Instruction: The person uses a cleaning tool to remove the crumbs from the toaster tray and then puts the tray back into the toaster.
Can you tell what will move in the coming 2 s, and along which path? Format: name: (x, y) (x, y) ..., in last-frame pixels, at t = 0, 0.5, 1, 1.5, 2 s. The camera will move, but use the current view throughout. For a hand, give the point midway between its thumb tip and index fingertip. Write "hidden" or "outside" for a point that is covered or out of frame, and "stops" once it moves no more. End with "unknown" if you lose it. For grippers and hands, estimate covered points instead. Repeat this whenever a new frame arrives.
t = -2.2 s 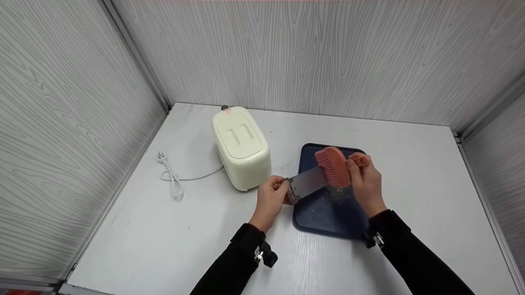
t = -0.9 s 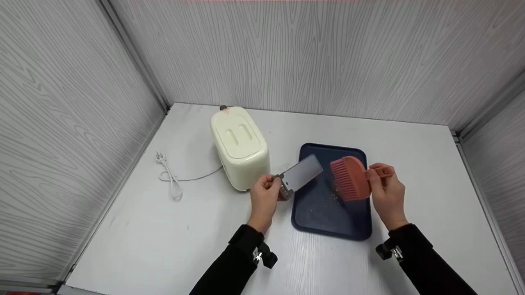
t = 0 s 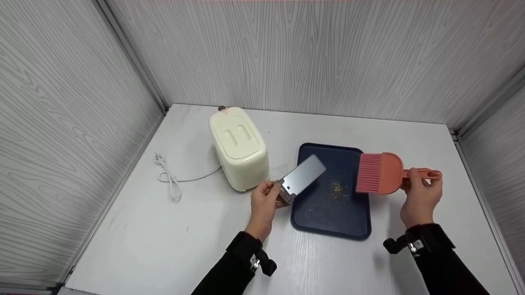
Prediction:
orange hand brush: (387, 174) (411, 173) (411, 172) (405, 172) (401, 176)
right hand: (411, 165) (432, 175) (422, 172) (410, 182) (404, 196)

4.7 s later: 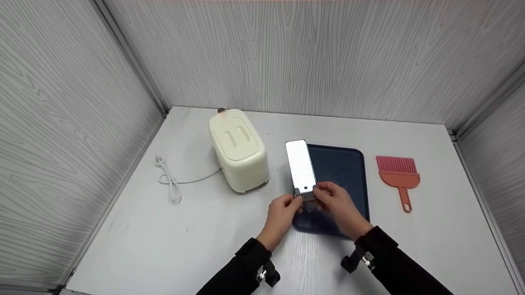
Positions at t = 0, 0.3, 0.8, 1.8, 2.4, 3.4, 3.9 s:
metal crumb tray: (301, 169) (300, 168) (293, 174) (295, 195) (284, 202) (275, 205) (273, 206)
left hand: (298, 197) (296, 196) (302, 203) (263, 171) (223, 136) (219, 136) (219, 136)
right hand: (309, 185) (307, 188) (309, 188) (312, 204) (299, 211) (289, 216) (285, 217)

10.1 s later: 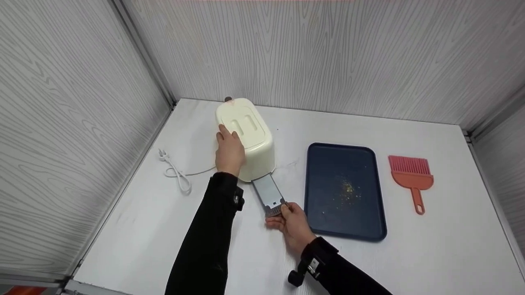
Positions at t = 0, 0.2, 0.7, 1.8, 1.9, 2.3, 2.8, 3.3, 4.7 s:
metal crumb tray: (268, 193) (268, 192) (266, 190) (265, 186) (265, 186) (264, 184) (263, 182) stops
right hand: (277, 202) (277, 200) (274, 195) (268, 187) (267, 186) (265, 185) stops

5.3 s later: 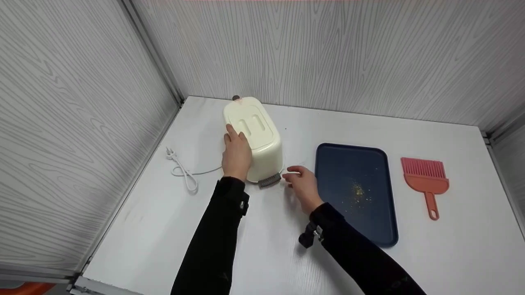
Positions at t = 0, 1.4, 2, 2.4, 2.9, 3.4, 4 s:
right hand: (285, 168) (271, 168) stops

